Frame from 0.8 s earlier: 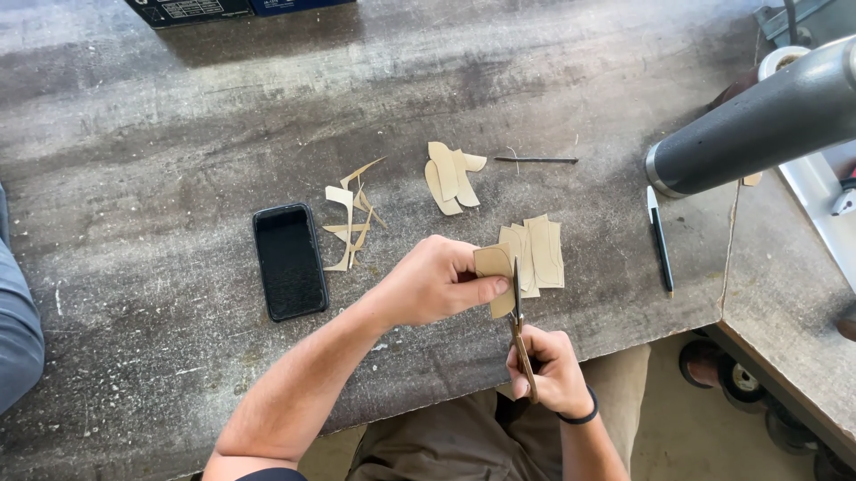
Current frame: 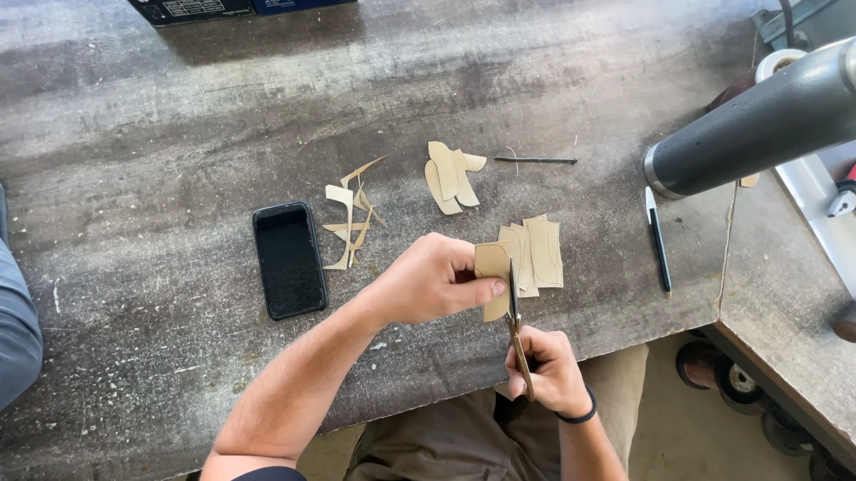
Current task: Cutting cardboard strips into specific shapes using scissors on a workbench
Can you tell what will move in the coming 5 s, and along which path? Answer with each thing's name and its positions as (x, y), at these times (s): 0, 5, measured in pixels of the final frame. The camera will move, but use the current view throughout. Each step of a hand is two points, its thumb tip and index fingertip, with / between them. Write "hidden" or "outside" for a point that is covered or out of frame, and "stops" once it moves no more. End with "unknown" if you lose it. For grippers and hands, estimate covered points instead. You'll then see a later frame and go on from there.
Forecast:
left hand: (499, 290)/(476, 297) (534, 211)/(523, 183)
right hand: (508, 388)/(519, 372) (568, 342)/(585, 344)

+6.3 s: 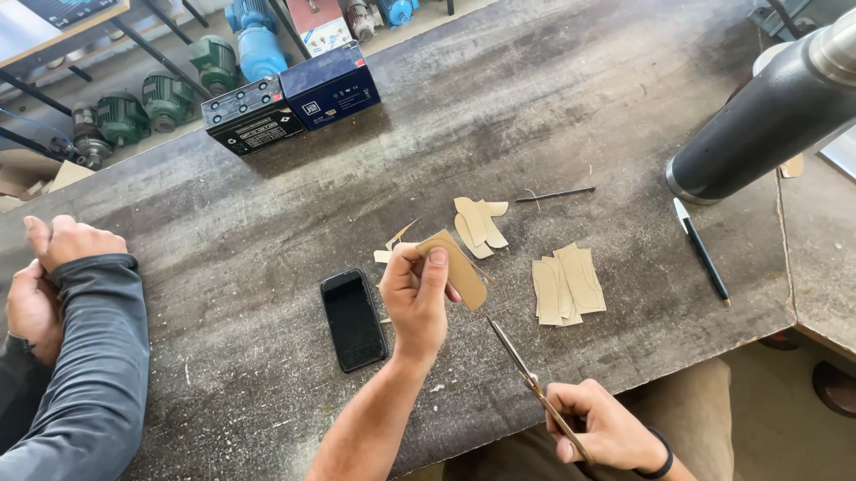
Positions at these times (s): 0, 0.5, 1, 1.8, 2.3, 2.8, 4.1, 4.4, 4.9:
brass-handled scissors: (531, 382) (550, 343) (551, 346) (551, 342) (547, 344) (546, 347) (541, 369) (539, 372) (536, 376)
curved tan cardboard piece: (457, 269) (530, 315) (534, 320) (532, 323) (525, 327) (517, 330) (489, 352) (480, 355) (466, 358)
left hand: (442, 257)/(443, 262) (527, 293)/(519, 304) (533, 297)/(521, 310) (535, 302)/(525, 312) (532, 305)/(522, 314) (529, 307)/(513, 318) (513, 328)/(493, 332) (506, 333)/(482, 333) (493, 338)/(468, 336)
right hand: (562, 454)/(561, 433) (566, 412)/(555, 397) (556, 404)/(548, 388) (556, 411)/(556, 395) (552, 413)/(553, 398) (549, 415)/(553, 401) (554, 437)/(559, 420) stops

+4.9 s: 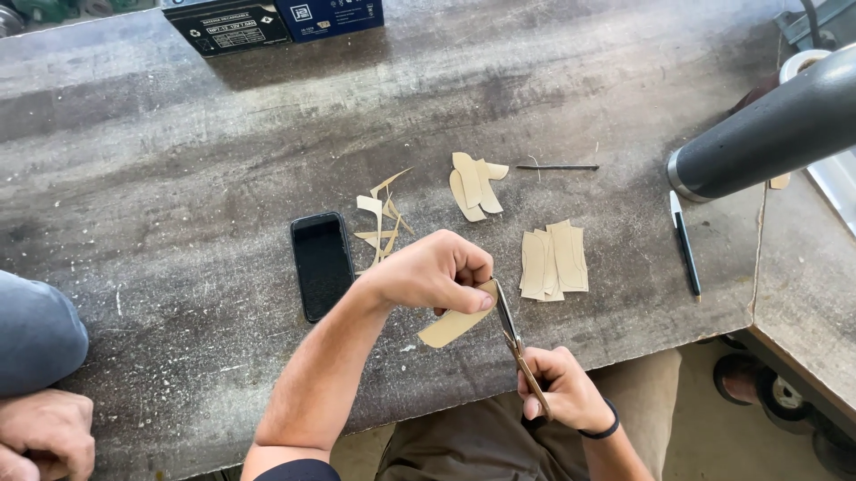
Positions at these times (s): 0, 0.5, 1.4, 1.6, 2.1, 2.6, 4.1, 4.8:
brass-handled scissors: (516, 346) (516, 346) (606, 311) (595, 313) (636, 312) (540, 322) stops
curved tan cardboard piece: (457, 321) (454, 321) (522, 365) (534, 342) (562, 289) (530, 250) stops
left hand: (488, 303)/(464, 297) (483, 305)/(458, 296) (534, 364)/(541, 352) (513, 345)/(538, 330) (563, 318)/(555, 313) (542, 269)/(537, 285) (530, 271)/(531, 285) (533, 274)/(537, 284)
right hand: (527, 410)/(531, 394) (525, 411)/(533, 395) (559, 342)/(563, 336) (538, 348)/(552, 343) (563, 325)/(578, 327) (545, 388)/(536, 362) stops

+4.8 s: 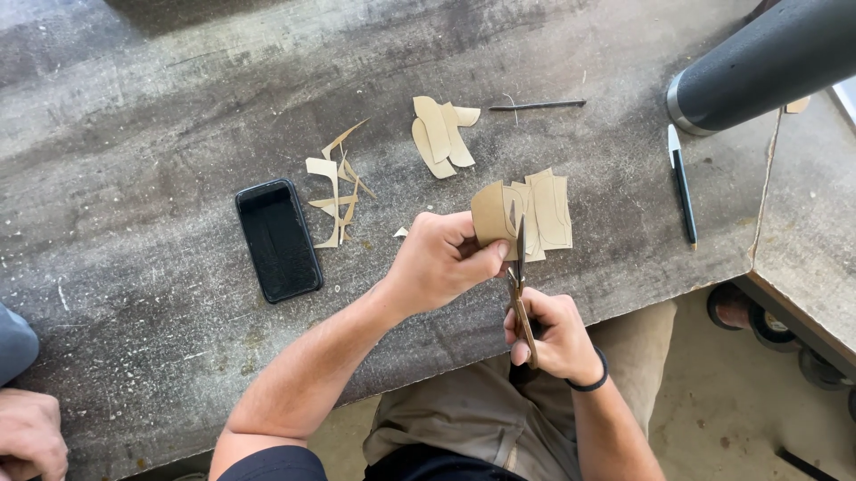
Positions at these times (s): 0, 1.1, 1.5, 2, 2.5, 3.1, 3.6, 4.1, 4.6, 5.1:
brass-handled scissors: (516, 289) (500, 299) (495, 299) (497, 296) (501, 292) (510, 292) stops
curved tan cardboard piece: (491, 219) (484, 235) (478, 239) (479, 237) (485, 234) (489, 231) (488, 234) (489, 236) (490, 234) (484, 239)
left hand: (499, 244)/(504, 256) (465, 276)/(467, 285) (461, 277)/(457, 286) (471, 273)/(459, 281) (484, 269)/(476, 278) (496, 266)/(494, 272) (499, 268)/(497, 277) (504, 271)/(505, 279) (508, 270)/(508, 277) (501, 278)/(499, 282)
right hand: (513, 365)/(508, 332) (510, 381)/(506, 346) (500, 381)/(507, 346) (510, 377)/(513, 345) (524, 372)/(518, 344) (529, 367)/(517, 344) (527, 365)/(520, 345) (525, 366)/(520, 344) (520, 361)/(519, 340) (516, 361)/(521, 338)

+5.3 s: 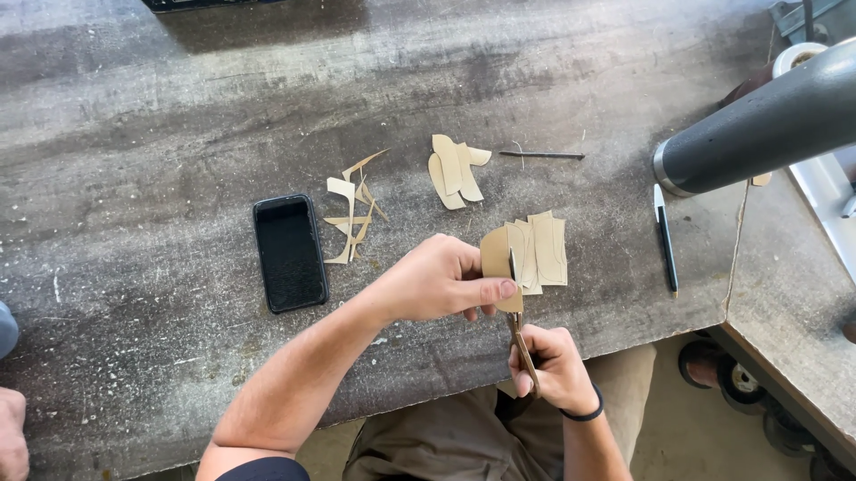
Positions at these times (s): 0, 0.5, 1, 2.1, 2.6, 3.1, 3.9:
brass-handled scissors: (514, 322) (514, 321) (518, 325) (524, 329) (434, 328) (631, 397) (584, 374)
curved tan cardboard piece: (498, 267) (501, 270) (508, 284) (515, 293) (402, 310) (485, 266) (450, 155)
left hand: (514, 291)/(500, 304) (506, 269)/(504, 288) (515, 280)/(508, 301) (523, 288)/(515, 309) (395, 316)/(402, 333) (491, 305)/(489, 258) (432, 263)/(425, 208)
right hand: (520, 387)/(521, 368) (509, 383)/(519, 367) (520, 387)/(521, 371) (519, 382)/(517, 366) (430, 390)/(453, 381) (622, 471)/(600, 437) (578, 438)/(562, 419)

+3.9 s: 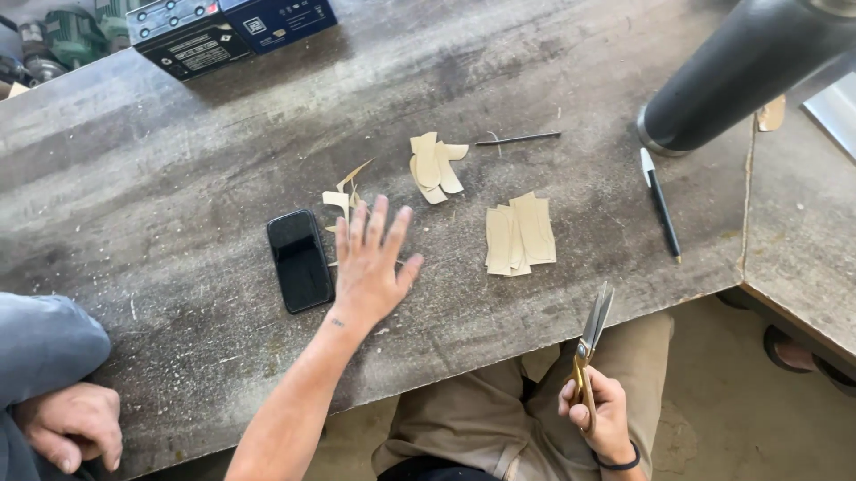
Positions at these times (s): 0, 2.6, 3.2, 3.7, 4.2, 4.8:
brass-handled scissors: (583, 351) hidden (436, 275) (442, 281) stops
tan cardboard strip with traced outline: hidden (415, 234) (427, 206) (441, 221) (442, 226) (441, 228)
left hand: (419, 258)/(404, 209) (406, 252)/(422, 267) (411, 231)/(409, 246) (422, 247)/(421, 268) (422, 248)/(419, 270) (422, 252)/(409, 271)

